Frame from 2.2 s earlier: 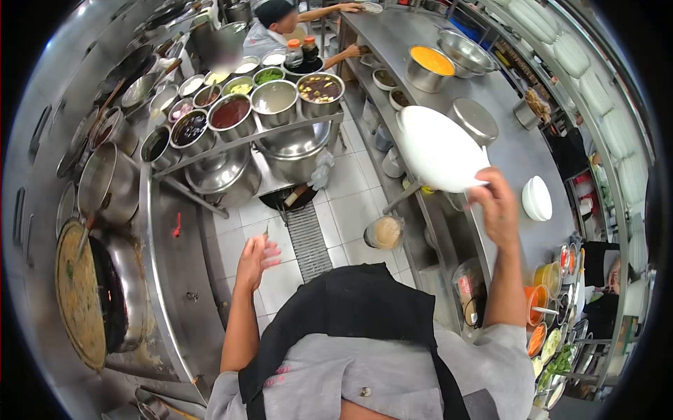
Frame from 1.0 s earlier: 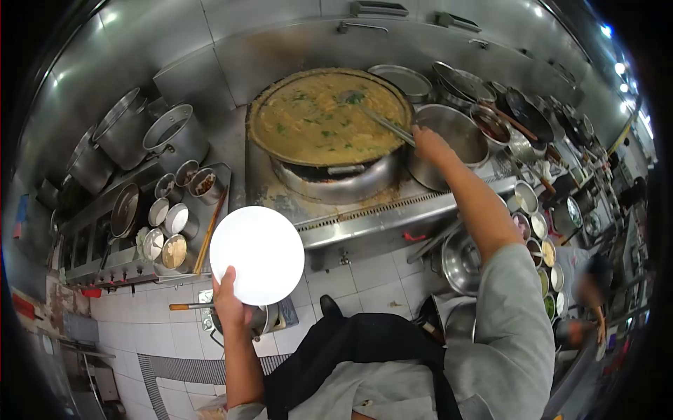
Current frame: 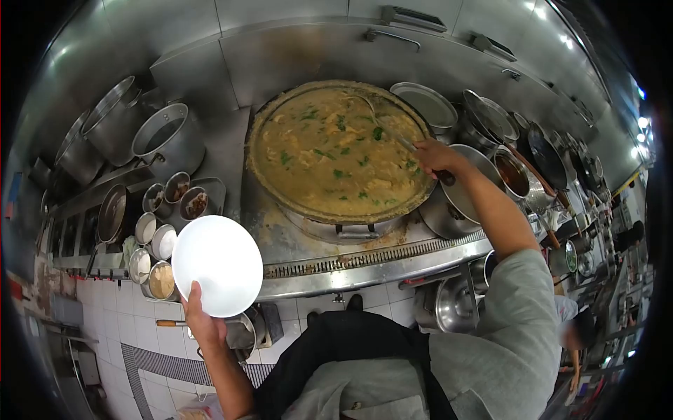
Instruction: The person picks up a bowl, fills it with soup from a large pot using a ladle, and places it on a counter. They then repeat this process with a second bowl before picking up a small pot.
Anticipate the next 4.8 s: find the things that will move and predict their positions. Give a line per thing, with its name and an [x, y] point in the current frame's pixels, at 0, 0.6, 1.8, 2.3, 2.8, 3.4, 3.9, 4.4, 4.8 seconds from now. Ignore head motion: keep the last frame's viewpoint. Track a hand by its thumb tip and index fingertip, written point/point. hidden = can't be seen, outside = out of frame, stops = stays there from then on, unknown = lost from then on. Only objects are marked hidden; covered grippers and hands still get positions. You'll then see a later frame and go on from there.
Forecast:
white bowl: [218, 266] [224, 235] [291, 138] [314, 126] [323, 116] [322, 119] [305, 127] [279, 141] [283, 141]
long metal ladle with wooden handle: [400, 138] [396, 155] [421, 139] [434, 128] [426, 121] [405, 129] [425, 122] [438, 137] [446, 152]
left hand: [193, 284]/[188, 270] [190, 249]/[197, 238] [262, 122]/[267, 128] [294, 104]/[288, 112] [307, 93]/[301, 103] [294, 107]/[295, 112] [270, 115]/[284, 123] [243, 130]/[259, 135] [247, 130]/[264, 136]
right hand: [415, 159]/[416, 159] [416, 167]/[417, 171] [457, 150]/[445, 157] [476, 142]/[463, 149] [473, 138]/[457, 142] [447, 177]/[431, 162] [453, 158]/[442, 154] [464, 179]/[462, 161] [470, 171]/[472, 174]

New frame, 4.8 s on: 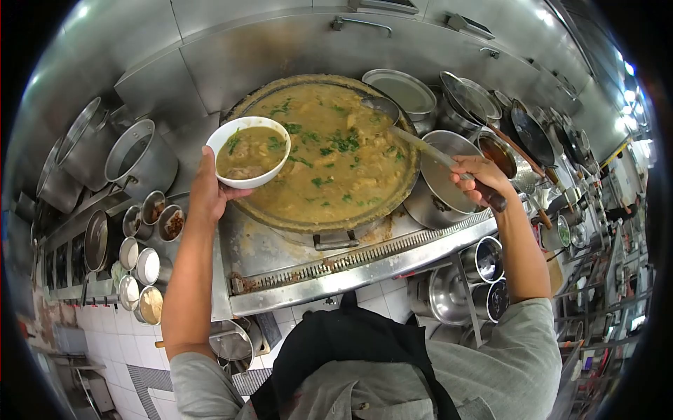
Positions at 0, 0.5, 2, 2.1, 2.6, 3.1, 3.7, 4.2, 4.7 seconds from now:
white bowl: [248, 152] [252, 153] [246, 152] [248, 151] [271, 135] [294, 127] stops
long metal ladle with wooden handle: [426, 147] [423, 137] [376, 118] [380, 116] [399, 96] [393, 118] [386, 129] stops
left hand: [208, 146]/[228, 149] [210, 146]/[231, 149] [206, 147]/[227, 149] [209, 146]/[228, 147] [238, 130]/[249, 131] [262, 117]/[267, 122] [257, 124]/[266, 126] stops
right hand: [455, 165]/[456, 168] [449, 154]/[453, 158] [409, 126]/[404, 133] [416, 123]/[408, 132] [452, 108]/[434, 116] [446, 140]/[434, 144] [436, 164]/[423, 163] [441, 167]/[432, 167] [441, 178]/[423, 155]

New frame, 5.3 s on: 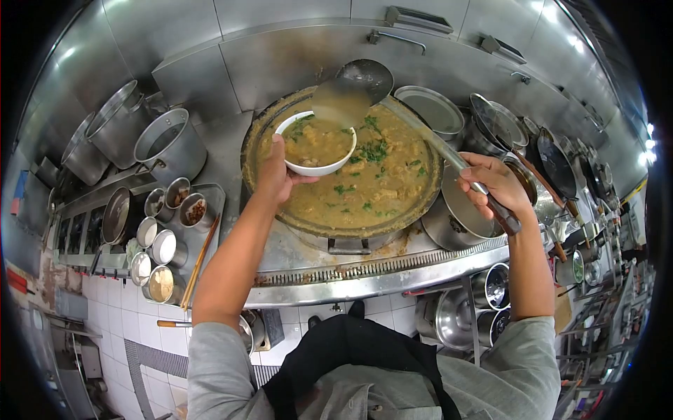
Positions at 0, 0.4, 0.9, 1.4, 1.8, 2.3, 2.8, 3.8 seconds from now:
white bowl: [314, 143] [299, 159] [327, 230] outside outside outside outside outside
long metal ladle with wooden handle: [426, 132] [420, 152] [411, 184] stops
left hand: [277, 135]/[296, 138] [251, 143]/[279, 149] [280, 167]/[314, 181] [434, 308]/[445, 310] outside outside outside outside
right hand: [465, 175]/[449, 162] [446, 194]/[442, 172] [434, 230]/[436, 210] [448, 391]/[461, 376] outside outside outside outside

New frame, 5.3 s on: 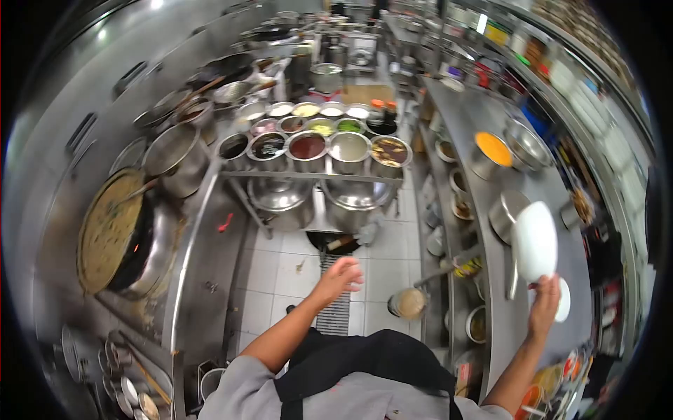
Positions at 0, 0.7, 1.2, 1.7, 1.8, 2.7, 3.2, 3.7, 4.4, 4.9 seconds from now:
white bowl: [535, 243] [169, 213] [125, 304] [125, 335] [125, 335] [126, 335] [118, 328] [111, 321] [111, 322] [100, 308]
long metal ladle with wooden handle: [133, 194] [133, 194] [125, 195] [105, 176] [105, 181] [110, 205] [105, 188] [98, 202] [105, 211] [99, 207]
left hand: [354, 268]/[357, 263] [153, 232]/[160, 224] [113, 324]/[119, 315] [118, 353]/[123, 346] [118, 352]/[123, 346] [118, 352]/[123, 347] [111, 345]/[117, 340] [103, 340]/[108, 335] [103, 341]/[109, 337] [89, 325]/[97, 322]
right hand: [543, 278]/[538, 275] [183, 218]/[170, 204] [149, 190]/[146, 186] [125, 169]/[122, 170] [123, 174]/[121, 174] [122, 193]/[123, 196] [123, 170]/[121, 177] [116, 191]/[110, 194] [116, 197]/[117, 200] [110, 188]/[111, 192]

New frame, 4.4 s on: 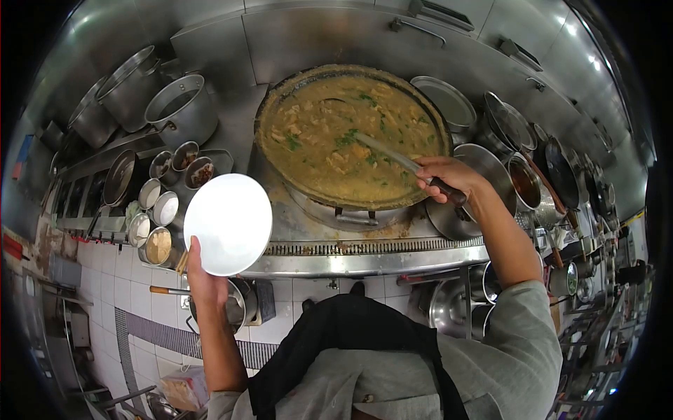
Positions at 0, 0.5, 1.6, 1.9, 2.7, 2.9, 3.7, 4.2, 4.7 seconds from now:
white bowl: [228, 225] [236, 204] [329, 118] [358, 110] [338, 107] [340, 108] [321, 114] [328, 120] [351, 120]
long metal ladle with wooden handle: [391, 153] [396, 145] [465, 123] [467, 108] [434, 127] [434, 125] [464, 166] [477, 152] [473, 141]
left hand: [191, 239]/[206, 226] [195, 214]/[213, 204] [308, 99]/[304, 103] [333, 91]/[330, 101] [308, 100]/[311, 102] [309, 100]/[314, 104] [288, 103]/[298, 108] [297, 107]/[306, 110] [321, 106]/[327, 109]
right hand: [420, 170]/[415, 171] [433, 162]/[425, 159] [508, 155]/[495, 150] [517, 148]/[499, 140] [468, 195]/[453, 167] [471, 197]/[459, 166] [491, 213]/[479, 198] [512, 205]/[500, 187] [514, 205]/[497, 180]

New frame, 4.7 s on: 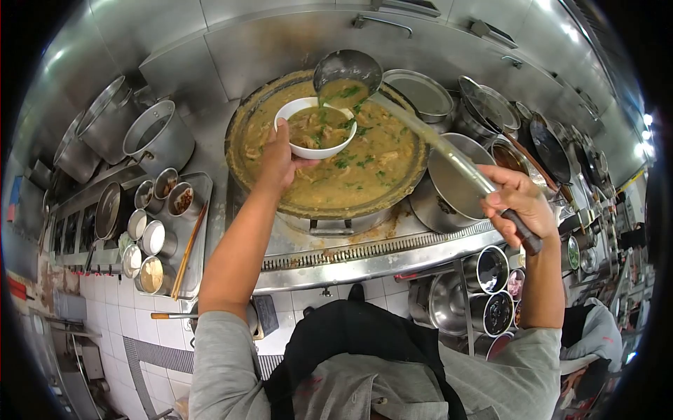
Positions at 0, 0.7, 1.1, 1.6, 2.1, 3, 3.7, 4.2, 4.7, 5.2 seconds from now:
white bowl: [316, 128] [302, 131] [289, 136] [287, 142] [309, 137] [280, 126] [255, 138] [279, 138] [297, 133] [290, 132]
long metal ladle with wooden handle: [431, 138] [451, 164] [447, 201] [460, 184] [457, 143] [440, 167] [410, 179] [428, 134] [418, 127] [410, 149]
left hand: [281, 119]/[291, 120] [265, 125]/[283, 127] [251, 130]/[269, 131] [250, 137]/[265, 136] [273, 130]/[286, 130] [240, 119]/[262, 122] [217, 136]/[236, 135] [242, 135]/[258, 134] [258, 129]/[277, 129] [244, 123]/[269, 127]
right hand: [491, 199]/[471, 172] [488, 223]/[480, 191] [487, 248]/[475, 227] [504, 226]/[489, 210] [517, 204]/[497, 178] [482, 231]/[469, 198] [456, 225]/[442, 201] [489, 200]/[472, 170] [468, 193]/[453, 159] [445, 196]/[436, 166]

